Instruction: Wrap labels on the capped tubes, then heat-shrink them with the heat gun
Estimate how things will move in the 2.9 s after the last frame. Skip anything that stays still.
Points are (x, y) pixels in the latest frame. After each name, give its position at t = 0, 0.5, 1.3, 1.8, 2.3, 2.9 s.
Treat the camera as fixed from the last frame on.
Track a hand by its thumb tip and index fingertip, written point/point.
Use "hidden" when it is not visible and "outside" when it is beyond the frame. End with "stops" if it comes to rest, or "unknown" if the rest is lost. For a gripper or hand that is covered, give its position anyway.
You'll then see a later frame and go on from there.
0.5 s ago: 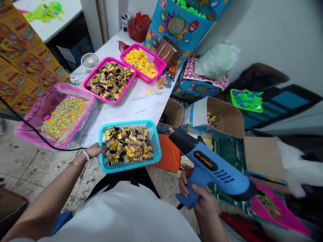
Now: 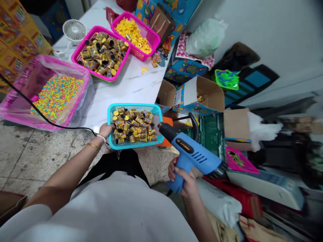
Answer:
blue heat gun: (191, 155) (183, 162) (187, 171) hidden hidden (206, 146)
left hand: (115, 124)/(113, 126) (115, 123)/(114, 124) (114, 121)/(113, 122) (113, 120)/(112, 121) (120, 129)/(117, 125) (191, 158)/(188, 160)
right hand: (175, 169)/(174, 163) (186, 174)/(168, 162) (175, 183)/(169, 171) unknown

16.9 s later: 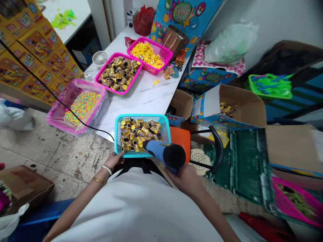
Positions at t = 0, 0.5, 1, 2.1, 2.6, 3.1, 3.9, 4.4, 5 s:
turquoise basket of labeled tubes: (142, 135) (142, 134) (142, 134) (138, 130) (140, 130) (143, 126) (138, 124) (135, 122) (135, 122)
blue heat gun: (166, 154) (197, 147) (163, 134) (143, 150) (154, 145) (164, 136) (151, 121) (158, 130) (153, 114)
left hand: (127, 150)/(124, 153) (123, 146)/(121, 149) (122, 149)/(124, 150) (120, 147)/(119, 151) (122, 141)/(122, 144) (122, 130)/(122, 130) unknown
right hand: (168, 167)/(170, 169) (191, 163)/(196, 163) (162, 146)/(169, 148) (149, 160)/(150, 158) (149, 160)/(157, 159) (155, 150)/(162, 156) (147, 133)/(155, 142) (147, 141)/(155, 147) (146, 127)/(154, 132)

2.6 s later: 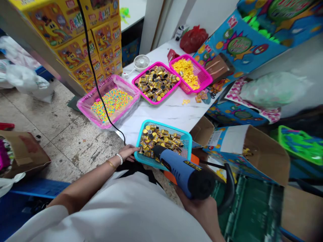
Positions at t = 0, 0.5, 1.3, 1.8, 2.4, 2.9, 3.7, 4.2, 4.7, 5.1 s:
turquoise basket of labeled tubes: (163, 145) (166, 141) (162, 138) (160, 136) stops
blue heat gun: (183, 171) (201, 168) (191, 146) (196, 159) (195, 140) (179, 132) (183, 132) (191, 159) (188, 164) (181, 149)
left hand: (140, 149)/(139, 151) (143, 137)/(141, 136) unknown
right hand: (177, 187)/(181, 186) (189, 180)/(191, 187) (182, 158)/(189, 171) (182, 168)/(185, 174) (186, 153)/(188, 158) (176, 144)/(178, 142) (179, 145)/(181, 144) (186, 171)/(189, 177) (179, 174)/(178, 184) (171, 159)/(174, 158)

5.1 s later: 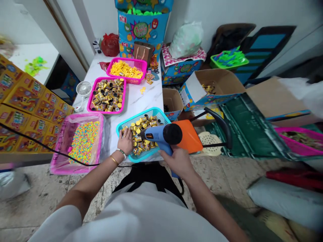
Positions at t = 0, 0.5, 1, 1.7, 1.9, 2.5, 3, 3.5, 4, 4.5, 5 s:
blue heat gun: (163, 135) (153, 130) (185, 144) (174, 151) (179, 143) (166, 154) (167, 157) (170, 156) (157, 141) (163, 142) (168, 148)
left hand: (136, 140)/(135, 131) (118, 142)/(116, 133) (137, 157)/(140, 151) (156, 142)/(154, 132) (152, 143)/(150, 139) (143, 143)/(141, 141) (139, 141)/(142, 137) (150, 131)/(151, 127) (145, 124)/(149, 119) (150, 121)/(151, 120) (141, 136)/(146, 131)
right hand: (162, 150)/(165, 146) (153, 144)/(156, 138) (184, 158)/(189, 157) (196, 147)/(182, 142) (201, 140)/(189, 138) (185, 155)/(174, 147) (186, 162)/(176, 151) (187, 164)/(178, 152) (177, 145)/(167, 137) (182, 148)/(173, 137) (186, 155)/(177, 143)

